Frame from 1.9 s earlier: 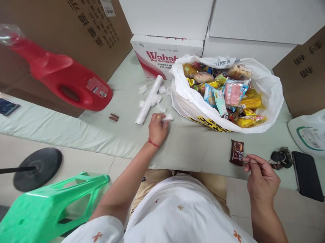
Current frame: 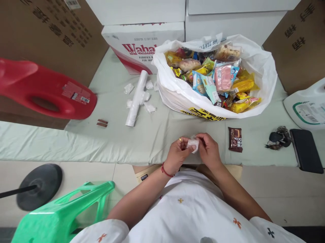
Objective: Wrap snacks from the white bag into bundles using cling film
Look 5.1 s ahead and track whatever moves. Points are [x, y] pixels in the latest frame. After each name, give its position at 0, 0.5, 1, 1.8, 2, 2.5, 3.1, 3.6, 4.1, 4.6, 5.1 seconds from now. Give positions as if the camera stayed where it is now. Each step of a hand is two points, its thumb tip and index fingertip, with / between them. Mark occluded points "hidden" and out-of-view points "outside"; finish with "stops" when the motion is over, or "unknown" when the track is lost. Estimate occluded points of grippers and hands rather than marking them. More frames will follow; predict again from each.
clear cling film sheet: [192, 144] [189, 138] [193, 140] [192, 143] [190, 144] [190, 147] [194, 145] [198, 142] [203, 140] [191, 133] [198, 141]
white cling film roll: [137, 99] [137, 99] [136, 98] [142, 92] stops
small crumpled film wad: [129, 104] [129, 104] [129, 104] [131, 103] [131, 93] hidden hidden hidden hidden hidden hidden
small crumpled film wad: [145, 97] [145, 97] [145, 96] [146, 89] [146, 89] hidden hidden hidden hidden hidden hidden
left hand: [196, 145]/[190, 143] [185, 143]/[178, 135] [155, 106]/[142, 95] [136, 105]/[117, 88] [139, 95]/[128, 84] [153, 72]/[148, 72] [157, 94]/[158, 92] [182, 149]/[173, 148] [177, 140]/[171, 143] [162, 138]/[159, 140] [181, 165]/[182, 167]
right hand: [198, 138]/[197, 138] [206, 130]/[207, 133] [211, 133]/[211, 134] [207, 135]/[208, 135] [205, 135]/[206, 135] [206, 136]/[205, 136] [210, 135]/[209, 134] [223, 133]/[223, 134] [233, 131]/[234, 132] [232, 133]/[234, 130] [198, 144]/[196, 149]

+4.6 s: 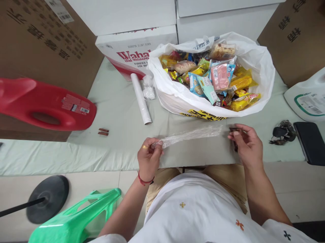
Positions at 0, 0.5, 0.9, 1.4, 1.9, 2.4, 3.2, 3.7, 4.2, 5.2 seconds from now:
clear cling film sheet: [193, 136] [200, 143] [204, 143] [200, 150] [205, 153] [209, 152] [211, 147] [196, 150] [197, 154] [192, 150]
brown cocoa snack packet: [234, 138] [234, 138] [234, 138] [234, 138] [234, 138] [234, 138] [234, 138] [234, 138] [237, 120] [245, 73]
left hand: [164, 143]/[161, 145] [185, 169]/[186, 171] [188, 172]/[193, 174] [181, 179]/[179, 180] [185, 142]/[186, 147] [194, 142]/[195, 152] [209, 155]/[205, 158] [184, 142]/[180, 149] [184, 147]/[181, 153] [177, 151]/[177, 156]
right hand: [234, 132]/[236, 129] [201, 146]/[199, 151] [196, 148]/[198, 154] [202, 151]/[203, 161] [210, 150]/[211, 161] [211, 152]/[213, 162] [210, 151]/[210, 161] [225, 146]/[229, 141] unknown

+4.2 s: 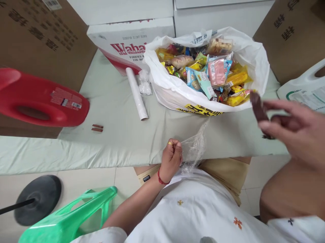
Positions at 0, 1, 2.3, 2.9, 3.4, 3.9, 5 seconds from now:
clear cling film sheet: [193, 148] [189, 144] [192, 142] [189, 138] [188, 139] [180, 137] [184, 145]
brown cocoa snack packet: [237, 106] [241, 67] stops
left hand: [181, 141]/[178, 148] [174, 145]/[174, 151] [181, 136]/[183, 144] [170, 137]/[174, 145] [174, 122]/[171, 131] [158, 122]/[155, 128] [163, 155]/[172, 165]

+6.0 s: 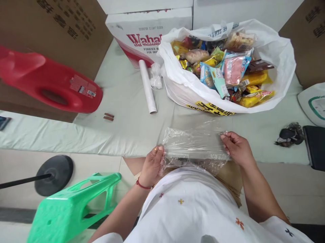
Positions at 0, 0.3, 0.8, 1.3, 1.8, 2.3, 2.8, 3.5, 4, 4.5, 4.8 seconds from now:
clear cling film sheet: [194, 147] [196, 145] [198, 144] [193, 144] [185, 141] [178, 140] [192, 147] [183, 141] [179, 143] [178, 141] [183, 144]
left hand: [166, 147]/[164, 156] [156, 151]/[161, 162] [167, 128]/[168, 138] [174, 137]/[169, 146] [165, 140]/[164, 148] [141, 145]/[140, 152] [180, 122]/[173, 123] [153, 123]/[152, 128] [161, 135]/[157, 138] [152, 138]/[149, 139] [154, 150]/[154, 149]
right hand: [221, 135]/[223, 139] [219, 137]/[222, 141] [226, 139]/[227, 142] [199, 131]/[195, 128] [175, 111]/[175, 113] [176, 109]/[177, 110] [177, 111]/[177, 112] [177, 111]/[178, 112] [176, 109]/[178, 109] [184, 110]/[186, 111] [209, 128]/[211, 134]

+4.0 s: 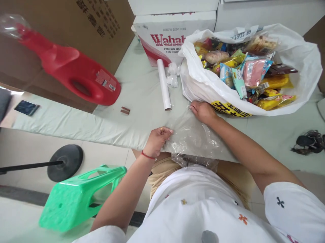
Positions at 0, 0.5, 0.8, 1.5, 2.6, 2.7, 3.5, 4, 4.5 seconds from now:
clear cling film sheet: [192, 140] [191, 139] [199, 140] [220, 144] [233, 149] [233, 149] [228, 146] [226, 143] [232, 138]
left hand: [177, 130]/[171, 134] [167, 133]/[163, 134] [169, 144]/[168, 144] [193, 122]/[194, 117] [205, 125]/[204, 124] [204, 124]/[202, 125] [201, 122]/[198, 124] [200, 115]/[196, 116] [200, 114]/[196, 116]
right hand: [191, 108]/[192, 108] [198, 109]/[199, 110] [227, 127]/[227, 133] [249, 128]/[246, 128] [263, 122]/[260, 125] [269, 121]/[265, 123] [225, 128]/[222, 119] [227, 123]/[224, 116] [222, 150]/[222, 144]

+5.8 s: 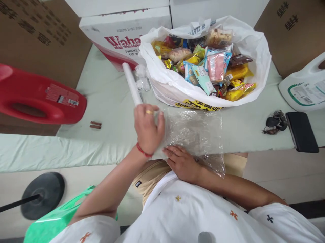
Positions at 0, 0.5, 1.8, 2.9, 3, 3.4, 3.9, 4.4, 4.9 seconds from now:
clear cling film sheet: [196, 137] [195, 138] [190, 139] [186, 136] stops
mint green snack packet: [204, 79] [204, 79] [204, 79] [200, 80] [213, 80] [216, 63] [273, 38] [179, 133] [176, 134]
pink and blue snack packet: [218, 65] [218, 65] [218, 65] [218, 65] [218, 65] [221, 51] [253, 50] hidden hidden
left hand: [164, 114]/[164, 111] [187, 127]/[186, 115] [186, 139]/[185, 123] [178, 131]/[173, 115] [178, 131]/[173, 116] [177, 130]/[172, 116] [175, 129]/[173, 115] [167, 125]/[171, 116] [168, 126]/[171, 117]
right hand: [168, 163]/[167, 162] [170, 172]/[170, 173] [202, 130]/[198, 121] [202, 91]/[208, 87] [214, 81]/[219, 83] [204, 73]/[225, 58] [230, 75]/[255, 28] [186, 141]/[178, 126] [181, 145]/[175, 124]

